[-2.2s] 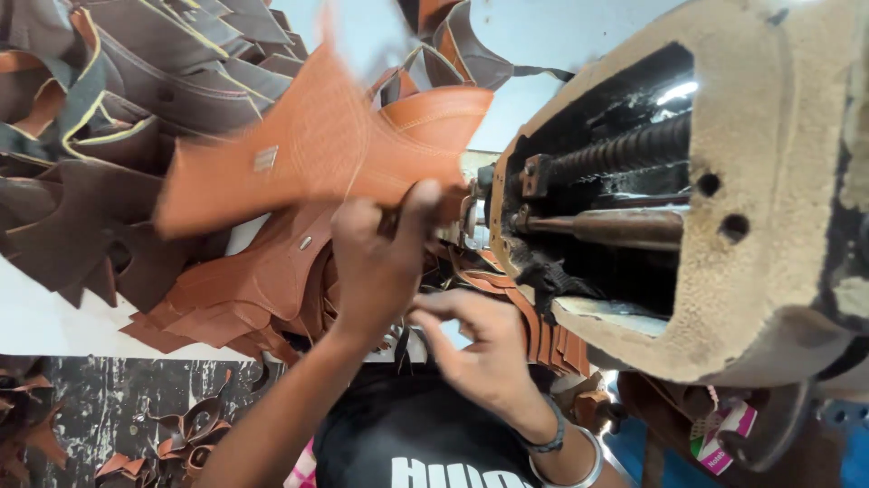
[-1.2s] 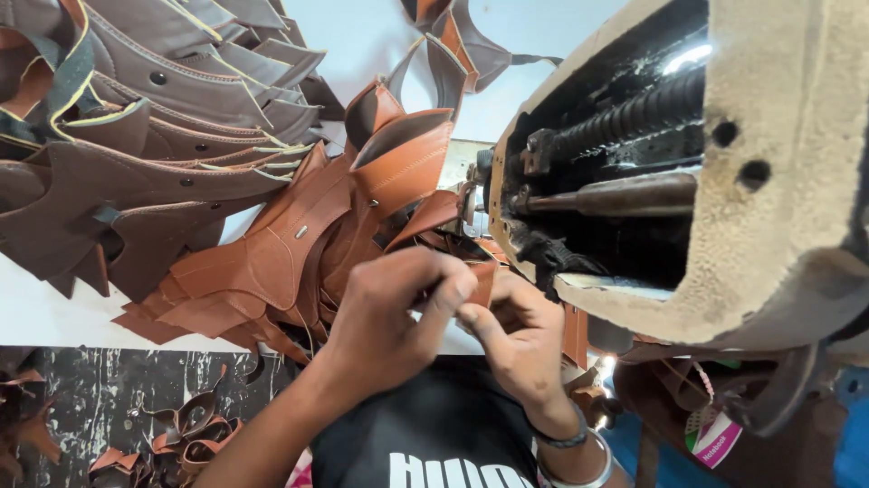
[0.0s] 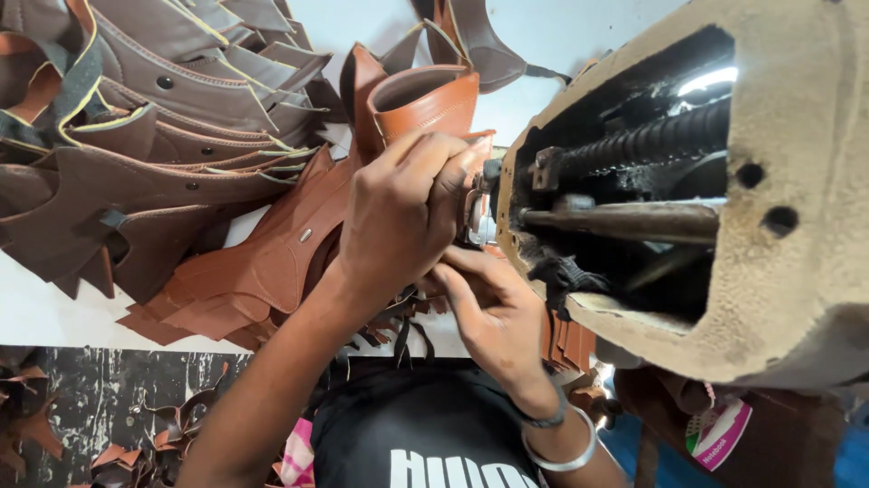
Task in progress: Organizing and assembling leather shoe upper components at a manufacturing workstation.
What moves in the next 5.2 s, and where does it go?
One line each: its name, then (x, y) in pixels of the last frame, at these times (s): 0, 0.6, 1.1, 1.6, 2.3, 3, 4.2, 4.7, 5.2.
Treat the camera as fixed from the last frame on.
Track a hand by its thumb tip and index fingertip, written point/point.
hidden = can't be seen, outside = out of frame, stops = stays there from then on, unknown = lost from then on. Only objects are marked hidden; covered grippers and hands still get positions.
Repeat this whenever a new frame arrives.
tan leather shoe upper: (464, 183) (389, 110) stops
tan leather shoe upper: hidden hidden (443, 334) (362, 157) (371, 84) (388, 267) (458, 240) (459, 192) (444, 218)
left hand: (463, 160)/(466, 154) (487, 306)/(510, 284) (476, 312)/(486, 283) (446, 238)/(444, 246) (459, 161)/(457, 178) (494, 314)/(507, 330) (451, 207)/(456, 206) (459, 151)/(459, 158) (449, 211)/(460, 174)
right hand: (450, 272)/(446, 254) (571, 307)/(575, 306) (543, 380)/(562, 339) (471, 294)/(485, 267) (460, 293)/(461, 270) (404, 361)/(407, 319) (441, 288)/(447, 298) (479, 286)/(479, 269) (676, 314)/(680, 294)

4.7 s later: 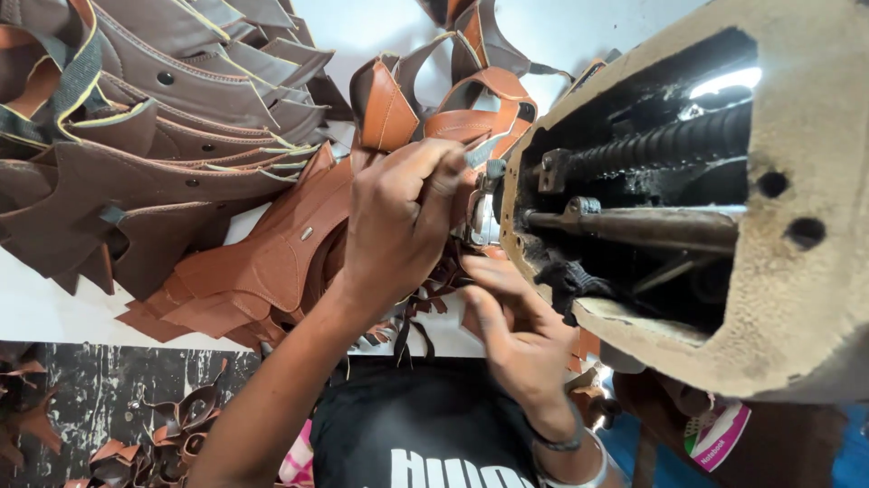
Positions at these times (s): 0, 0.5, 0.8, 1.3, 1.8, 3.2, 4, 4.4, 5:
tan leather shoe upper: (459, 197) (443, 222) (434, 226) (431, 237) (428, 244) (423, 230) stops
bundle of tan leather uppers with straps: (258, 267) (258, 267) (258, 267) (258, 267) (258, 267) (258, 267) (244, 264) (234, 260) (255, 268)
stack of tan embossed leather uppers: (540, 326) (540, 326) (540, 326) (567, 337) (558, 351) (543, 321) (544, 324) (544, 324) (532, 322)
left hand: (459, 157)/(459, 163) (448, 216)/(460, 179) (423, 241)/(437, 203) (421, 260)/(421, 223) (424, 294)/(411, 252) (448, 358)/(434, 322) (366, 326)/(386, 319) (307, 308)/(322, 288) (461, 410)/(453, 366)
right hand: (479, 290)/(479, 273) (677, 317)/(680, 297) (800, 318)/(804, 296) (688, 349)/(707, 329) (630, 329)/(656, 315) (673, 307)/(710, 314) (431, 375)/(455, 340) (421, 384)/(441, 331) (601, 336)/(639, 313)

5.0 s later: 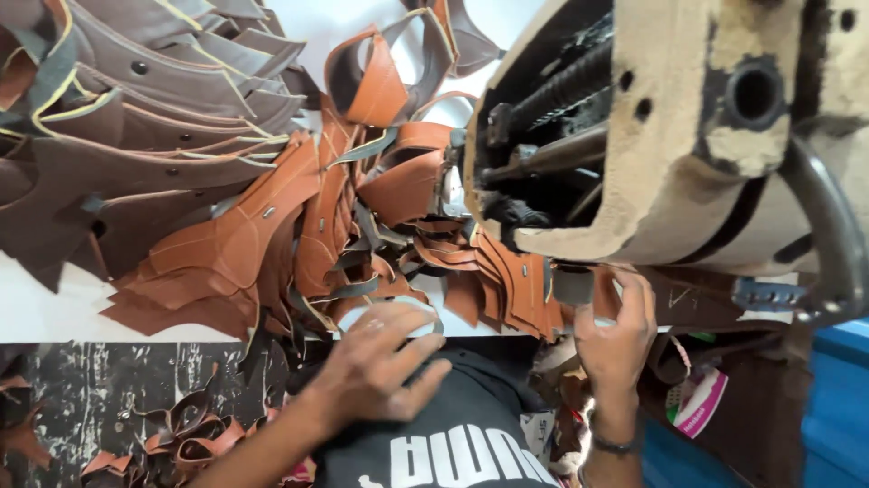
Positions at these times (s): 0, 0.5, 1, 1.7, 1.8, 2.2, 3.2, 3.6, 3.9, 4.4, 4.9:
bundle of tan leather uppers with straps: (244, 241) (244, 241) (244, 241) (244, 241) (244, 241) (246, 249) (276, 249) (220, 243) (212, 247) (230, 254) (264, 222)
stack of tan embossed leather uppers: (509, 282) (515, 287) (504, 275) (497, 271) (534, 271) stops
left hand: (443, 363)/(432, 320) (481, 290)/(458, 287) (570, 313)/(574, 283) (418, 348)/(414, 315) (346, 364)/(338, 323) (232, 348)/(210, 235) (225, 351)/(224, 220) (206, 355)/(218, 295) (191, 319)/(143, 275) (241, 323)/(152, 305) (295, 217)/(263, 181)
right hand: (575, 291)/(610, 266) (555, 270)/(590, 243) (597, 279)/(584, 280) (543, 271)/(567, 259) (518, 303)/(539, 289) (390, 359)/(381, 311) (340, 292)/(338, 293) (204, 390)/(225, 227) (220, 346)/(240, 238) (289, 275)/(299, 186) (305, 303)/(322, 231)

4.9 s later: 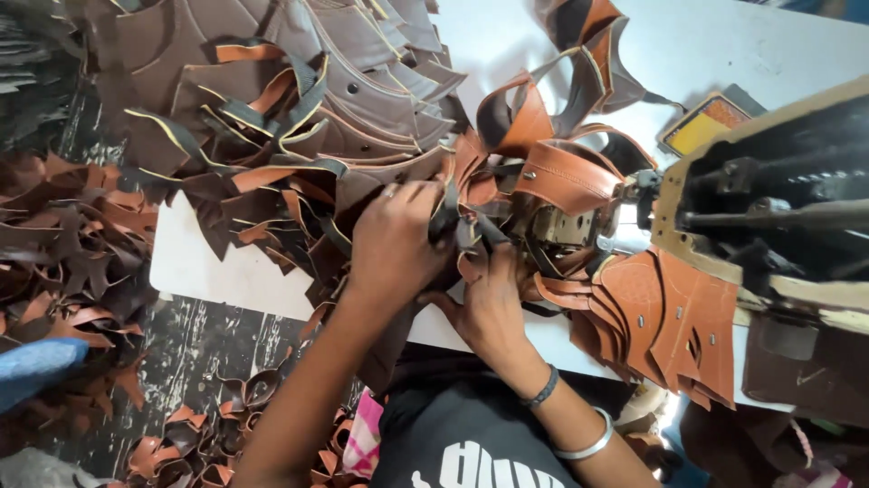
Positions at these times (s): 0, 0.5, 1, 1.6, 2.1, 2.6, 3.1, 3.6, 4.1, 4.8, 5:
bundle of tan leather uppers with straps: (407, 224) (312, 163) (403, 281) (424, 318) (408, 316) (444, 330) (456, 411) (727, 391) (660, 341) (669, 371) (655, 372)
bunch of dark brown leather uppers: (367, 190) (362, 215) (383, 214) stops
left hand: (448, 225)/(429, 188) (337, 184)/(300, 138) (413, 296)/(403, 258) (413, 344)/(414, 294) (368, 367)/(366, 341) (486, 387)/(454, 302) (454, 461)/(501, 437) (623, 376)/(616, 335) (604, 331)/(622, 314) (605, 331)/(620, 308) (534, 310)/(537, 293)
right hand: (423, 303)/(457, 241) (445, 301)/(439, 277) (485, 352)/(470, 321) (461, 343)/(456, 258) (459, 327)/(491, 241) (486, 345)/(463, 273) (533, 463)/(483, 336) (670, 385)/(702, 348) (671, 363)/(715, 319) (688, 364)/(740, 329) (678, 367)/(722, 330)

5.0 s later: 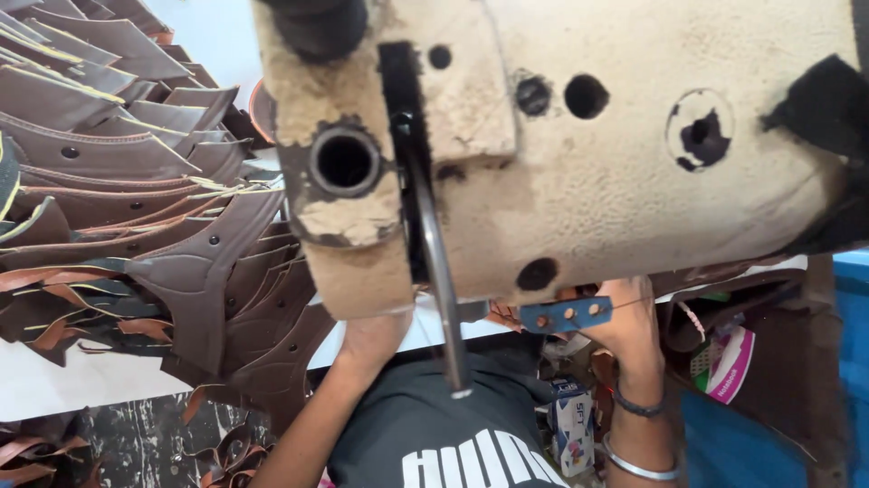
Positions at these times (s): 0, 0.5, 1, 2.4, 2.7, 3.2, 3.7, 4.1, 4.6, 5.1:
bundle of tan leather uppers with straps: (550, 309) (535, 335) (562, 269) (529, 223) (534, 220) (557, 183) stops
left hand: (418, 293)/(414, 276) (442, 292)/(447, 272) (478, 317)/(476, 298) (381, 323)/(373, 313) (376, 314)/(368, 303) (366, 337)/(360, 328) (349, 302)/(343, 292) (346, 316)/(336, 300) stops
right hand: (555, 301)/(584, 248) (578, 287)/(585, 267) (563, 317)/(612, 275) (521, 300)/(558, 265) (522, 298)/(557, 262) (563, 300)/(549, 290) (579, 256)/(557, 248) (589, 262)/(563, 243) (581, 267)/(563, 255) (585, 267)/(573, 256)

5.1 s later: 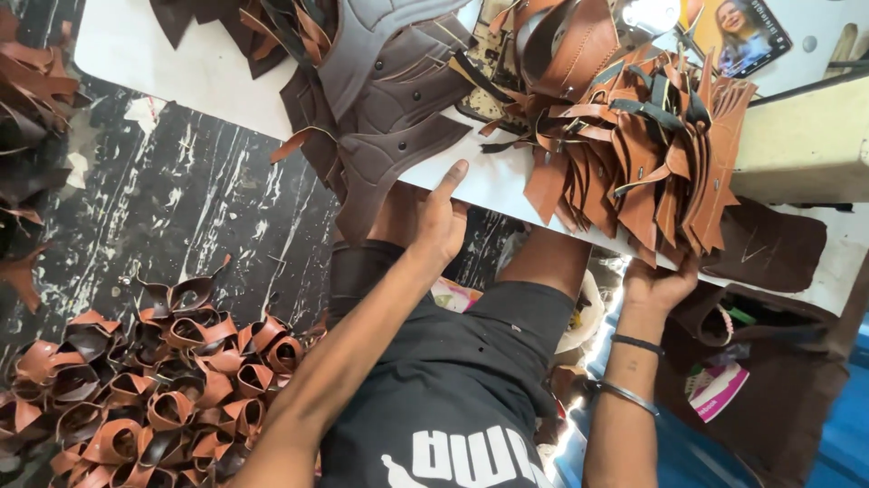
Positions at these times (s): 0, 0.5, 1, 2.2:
left hand: (462, 167)/(455, 151) (468, 167)/(464, 148) (488, 180)/(486, 159) (494, 199)/(489, 175)
right hand: (696, 247)/(691, 231) (713, 262)/(699, 236) (737, 271)/(728, 245) (758, 292)/(749, 267)

